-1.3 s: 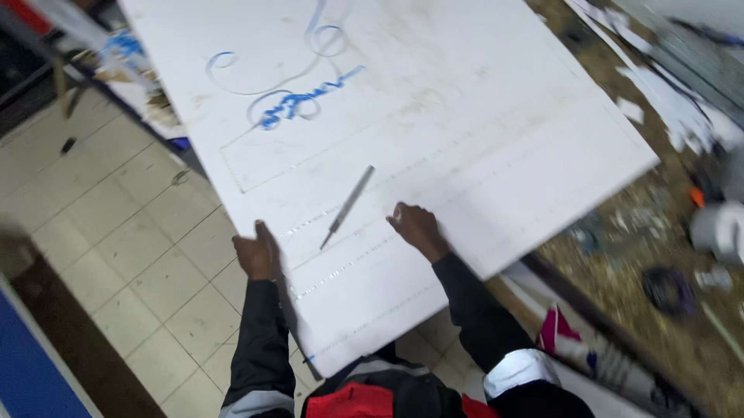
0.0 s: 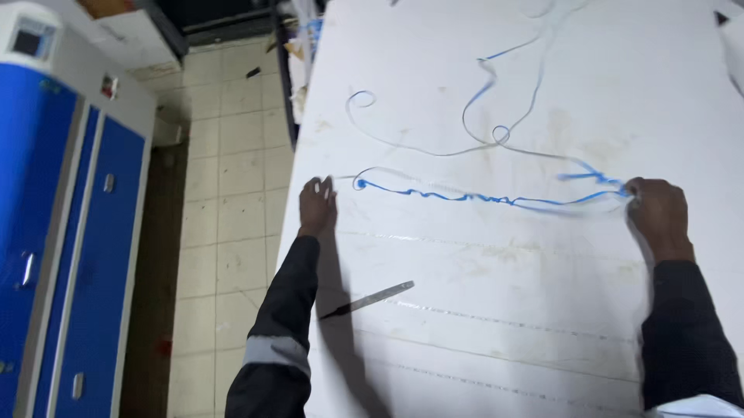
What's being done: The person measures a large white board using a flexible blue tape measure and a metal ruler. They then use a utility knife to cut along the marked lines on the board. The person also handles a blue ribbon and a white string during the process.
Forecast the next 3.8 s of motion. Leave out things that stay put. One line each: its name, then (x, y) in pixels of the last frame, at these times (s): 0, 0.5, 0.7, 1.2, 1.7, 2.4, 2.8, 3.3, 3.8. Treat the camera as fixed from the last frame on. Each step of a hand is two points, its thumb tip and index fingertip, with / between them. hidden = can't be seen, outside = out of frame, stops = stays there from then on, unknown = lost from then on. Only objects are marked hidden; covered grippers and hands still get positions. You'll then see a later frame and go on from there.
blue backing ribbon: (502, 200) (495, 202) (487, 200) (508, 193) (577, 229) (601, 205) (620, 217) (634, 229) (638, 216)
white LED strip: (511, 149) (502, 150) (501, 144) (494, 144) (498, 160) (530, 160) (552, 163) (565, 167) (568, 166)
left hand: (341, 185)/(334, 164) (347, 185)/(336, 171) (352, 187)/(346, 170) (355, 181)/(354, 176) (361, 171)/(358, 170) (529, 199)/(519, 200) (622, 211)/(622, 204) (690, 179)/(696, 187) outside
right hand: (625, 202)/(611, 184) (438, 213)/(437, 193) (417, 203)/(418, 195) (564, 190)/(565, 189) outside outside outside outside (700, 191)/(670, 200)

